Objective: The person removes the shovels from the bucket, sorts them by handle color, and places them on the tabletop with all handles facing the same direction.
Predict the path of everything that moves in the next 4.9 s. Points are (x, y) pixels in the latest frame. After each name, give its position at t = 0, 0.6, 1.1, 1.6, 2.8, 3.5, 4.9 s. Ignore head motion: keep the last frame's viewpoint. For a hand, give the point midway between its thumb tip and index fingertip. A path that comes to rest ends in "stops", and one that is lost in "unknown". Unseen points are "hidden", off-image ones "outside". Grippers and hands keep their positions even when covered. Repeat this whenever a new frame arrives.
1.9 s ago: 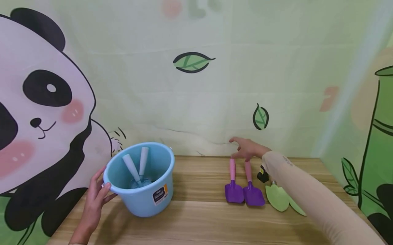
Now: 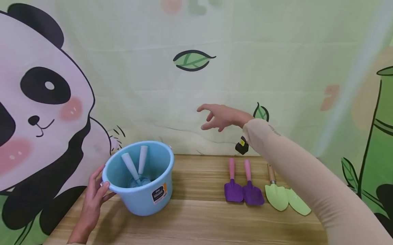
right hand: (197, 121) (185, 120) (171, 119) (155, 122) (142, 141) (142, 146) (139, 143)

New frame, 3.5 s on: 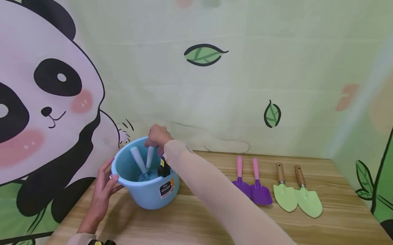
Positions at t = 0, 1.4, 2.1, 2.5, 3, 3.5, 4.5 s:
light blue shovel: (149, 165) (148, 162) (152, 156) (154, 146) (156, 134) (163, 120) (187, 114)
right hand: (150, 141) (148, 138) (149, 132) (151, 123) (154, 113) (159, 98) (185, 88)

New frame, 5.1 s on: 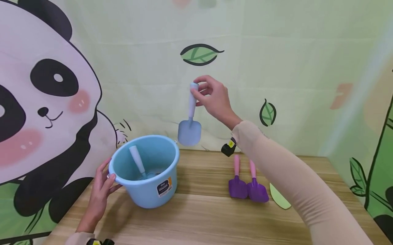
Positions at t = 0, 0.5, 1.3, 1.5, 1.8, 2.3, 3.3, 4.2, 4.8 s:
light blue shovel: (191, 116) (204, 124) (212, 142) (212, 147) (213, 153) (214, 162) (215, 168) (215, 173) (215, 174)
right hand: (191, 90) (203, 100) (210, 118) (211, 123) (211, 128) (212, 137) (212, 144) (213, 151) (214, 153)

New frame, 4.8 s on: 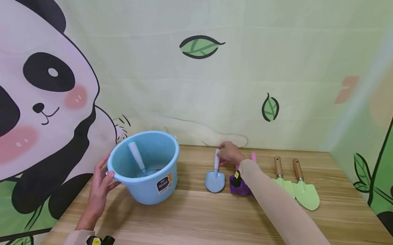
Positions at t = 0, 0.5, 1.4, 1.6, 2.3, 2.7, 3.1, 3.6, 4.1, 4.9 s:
right hand: (215, 149) (214, 150) (214, 147) (214, 144) (210, 137) (208, 135) (206, 133) (206, 128) (204, 123) (198, 119)

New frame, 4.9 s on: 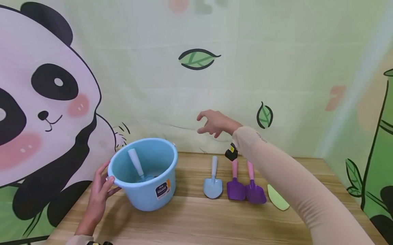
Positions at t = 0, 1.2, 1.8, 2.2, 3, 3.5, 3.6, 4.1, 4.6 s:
right hand: (195, 126) (170, 129) (154, 131) (142, 135) (135, 143) (131, 148) stops

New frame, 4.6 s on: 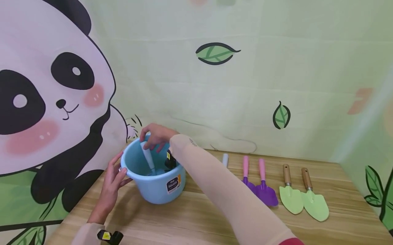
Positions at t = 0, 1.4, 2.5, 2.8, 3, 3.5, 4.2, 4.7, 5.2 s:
light blue shovel: (152, 165) (153, 165) (156, 154) (157, 153) (157, 151) (160, 147) (166, 141) (170, 133) (179, 123)
right hand: (145, 143) (146, 143) (152, 130) (153, 128) (154, 126) (157, 122) (164, 116) (169, 108) (178, 98)

